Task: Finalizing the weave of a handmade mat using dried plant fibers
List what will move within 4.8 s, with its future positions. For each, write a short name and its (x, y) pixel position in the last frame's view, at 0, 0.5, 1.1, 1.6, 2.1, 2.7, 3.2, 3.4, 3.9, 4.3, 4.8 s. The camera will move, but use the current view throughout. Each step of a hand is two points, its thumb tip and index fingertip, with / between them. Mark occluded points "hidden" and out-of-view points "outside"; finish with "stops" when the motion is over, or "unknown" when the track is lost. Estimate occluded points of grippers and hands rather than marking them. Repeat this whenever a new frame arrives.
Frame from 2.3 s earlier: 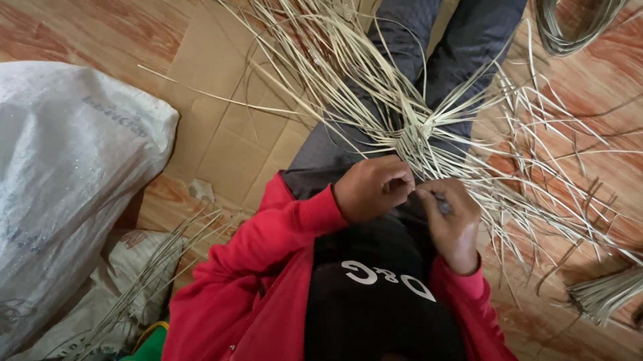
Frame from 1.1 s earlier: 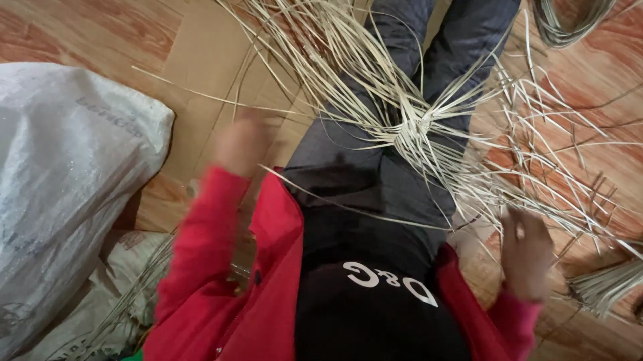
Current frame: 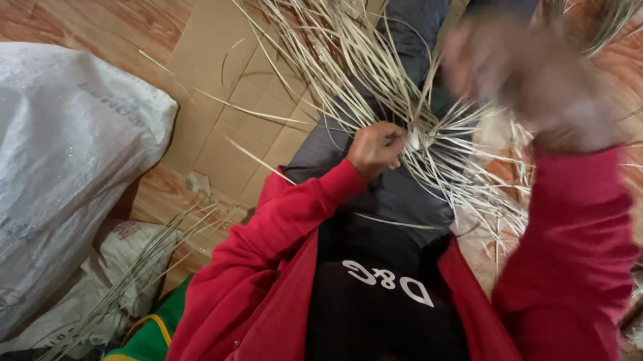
left hand: (403, 139)/(406, 134) (407, 141)/(410, 133) (404, 135)/(405, 130) (405, 135)/(406, 131) (403, 133)/(405, 133) (405, 141)/(403, 140) (451, 205)/(458, 204) (451, 214)/(452, 208) (444, 219)/(451, 228) (444, 172)/(443, 179) (391, 102)/(394, 103)
right hand: (450, 79)/(448, 106) (426, 121)/(424, 117) (416, 130)/(421, 125) (408, 128)/(417, 123) (421, 166)/(429, 162) (516, 225)/(562, 235) (485, 223)/(482, 213) (491, 235)/(488, 227) (467, 274)/(472, 274) (452, 235)/(458, 231) (480, 217)/(491, 203)

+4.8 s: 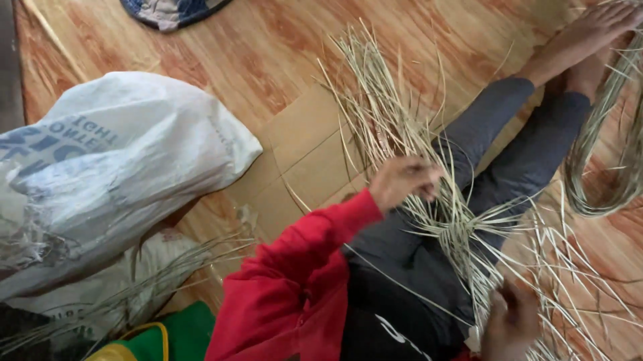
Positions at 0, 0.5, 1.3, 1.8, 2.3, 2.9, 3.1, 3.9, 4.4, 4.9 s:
thin dried fiber strand: hidden hidden (339, 139) (300, 131) (365, 198) (253, 176) (159, 178) hidden hidden hidden
left hand: (432, 171)/(434, 174) (416, 175)/(418, 177) (352, 147)/(353, 144) (293, 124)/(292, 122) (381, 177)/(383, 156) (237, 177)/(242, 172) (132, 178)/(135, 169) (102, 189)/(94, 190) (104, 208)/(97, 216) outside/(0, 269)
right hand: (490, 295)/(501, 284) (479, 283)/(487, 272) (487, 267)/(493, 268) unknown

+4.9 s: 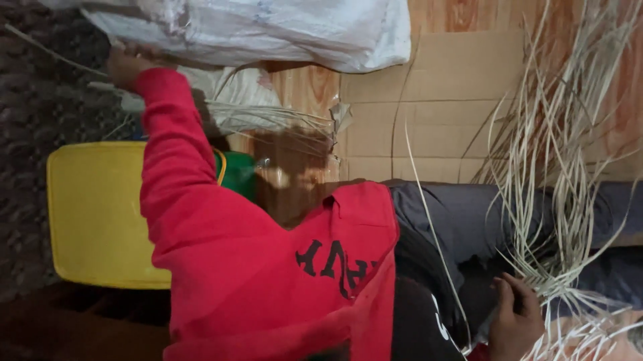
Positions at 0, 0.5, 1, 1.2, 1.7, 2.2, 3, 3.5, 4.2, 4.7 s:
long dried fiber strand: (428, 219) (428, 219) (426, 305) (434, 323) (483, 327) (499, 333) (520, 332) (547, 342) (546, 336) (530, 326)
left hand: (114, 51)/(124, 50) (427, 140)/(433, 130) (474, 335)/(482, 327) (478, 360)/(476, 343) outside/(526, 359) outside (556, 228)/(554, 227) (580, 309)/(579, 300) (589, 338)/(585, 328) (566, 348)/(565, 336)
right hand: (504, 286)/(507, 279) (526, 331)/(528, 325) outside outside outside outside outside unknown

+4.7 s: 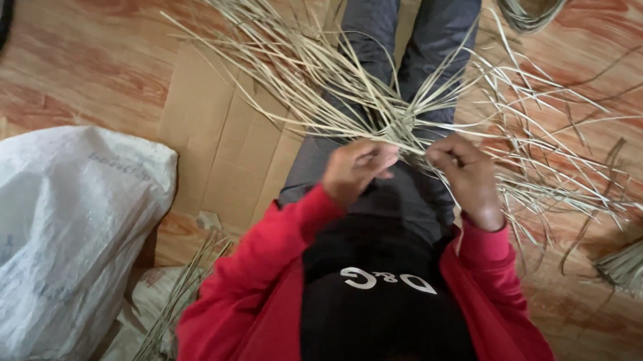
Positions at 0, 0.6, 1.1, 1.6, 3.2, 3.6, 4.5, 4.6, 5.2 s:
partly woven fiber mat: (400, 125) (400, 125) (400, 125) (400, 125) (400, 125) (400, 125) (409, 138) (407, 136) (394, 126)
long dried fiber strand: (410, 148) (417, 156) (431, 142) (417, 129) (438, 152) (416, 174) hidden hidden hidden
left hand: (391, 159)/(388, 151) (412, 162)/(418, 169) (379, 150)/(381, 151) (226, 100)/(226, 99) (307, 131)/(311, 120) (389, 171)/(395, 164) (175, 106)/(174, 102) (207, 107)/(204, 107) (365, 122)/(372, 117)
right hand: (429, 154)/(429, 153) (438, 162)/(408, 152) (503, 140)/(495, 140) (567, 147)/(565, 143) (603, 184)/outside (434, 199)/(444, 180) (413, 122)/(423, 124) (405, 126)/(414, 126) (389, 118)/(398, 115)

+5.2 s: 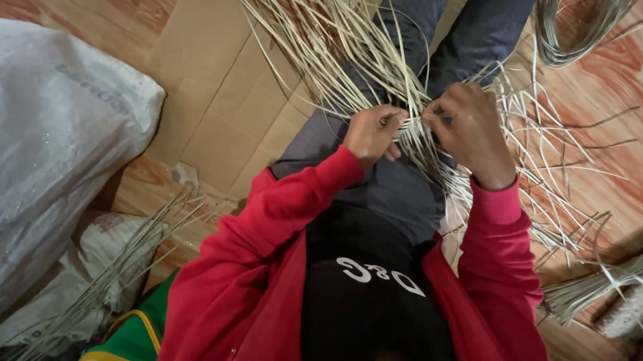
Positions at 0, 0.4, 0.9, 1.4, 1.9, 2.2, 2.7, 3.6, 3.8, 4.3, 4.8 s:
partly woven fiber mat: (413, 128) (415, 129) (417, 126) (413, 132) (413, 128) (413, 129) (415, 132) (412, 131) (413, 134) (420, 143) (415, 142)
left hand: (401, 116)/(406, 113) (406, 120)/(408, 116) (404, 120)/(407, 117) (403, 122)/(410, 119) (404, 123)/(409, 119) (401, 121)/(407, 116) (405, 125)/(410, 121) (409, 126)/(407, 123) (405, 135)/(403, 128) outside (409, 134)/(403, 143)
right hand: (423, 119)/(433, 119) (420, 118)/(430, 117) (420, 132)/(424, 113) (415, 129)/(411, 127) (414, 109)/(407, 109) (418, 123)/(416, 123) (427, 121)/(419, 126) (415, 147)/(414, 145) (401, 158)/(418, 147) (419, 165)/(418, 163) (427, 176)/(433, 171)

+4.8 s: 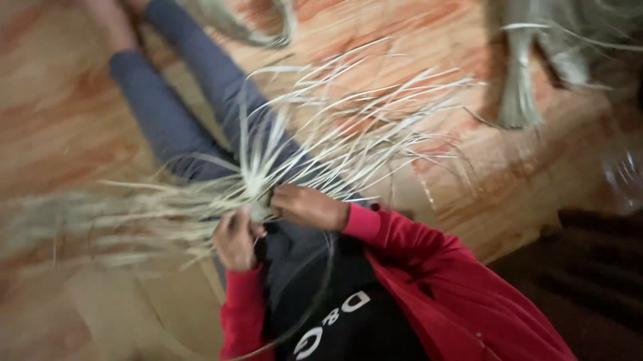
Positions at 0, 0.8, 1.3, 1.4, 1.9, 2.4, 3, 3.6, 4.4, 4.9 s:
partly woven fiber mat: (257, 204) (265, 205) (267, 217) (269, 219) (270, 211) (260, 216) (255, 217) (256, 201) (268, 194) (268, 194)
dried fiber strand: hidden hidden (273, 62) (273, 62) (273, 62) (265, 76) (268, 83) (256, 167) (326, 202) (240, 223)
left hand: (243, 210)/(250, 215) (249, 218)/(254, 222) (257, 223)/(260, 230) (257, 225)/(259, 232) (254, 228)/(258, 233) (215, 253)/(210, 252) (231, 241)/(225, 239) (270, 224)/(259, 205) (280, 281)/(280, 281) unknown
right hand: (282, 213)/(279, 208) (430, 133)/(429, 129) (277, 64)/(261, 58) (252, 80)/(237, 71) (378, 128)/(370, 131) (282, 76)/(271, 74) (280, 83)/(280, 83) (284, 174)/(282, 172) (366, 108)/(364, 106) (420, 82)/(423, 81)

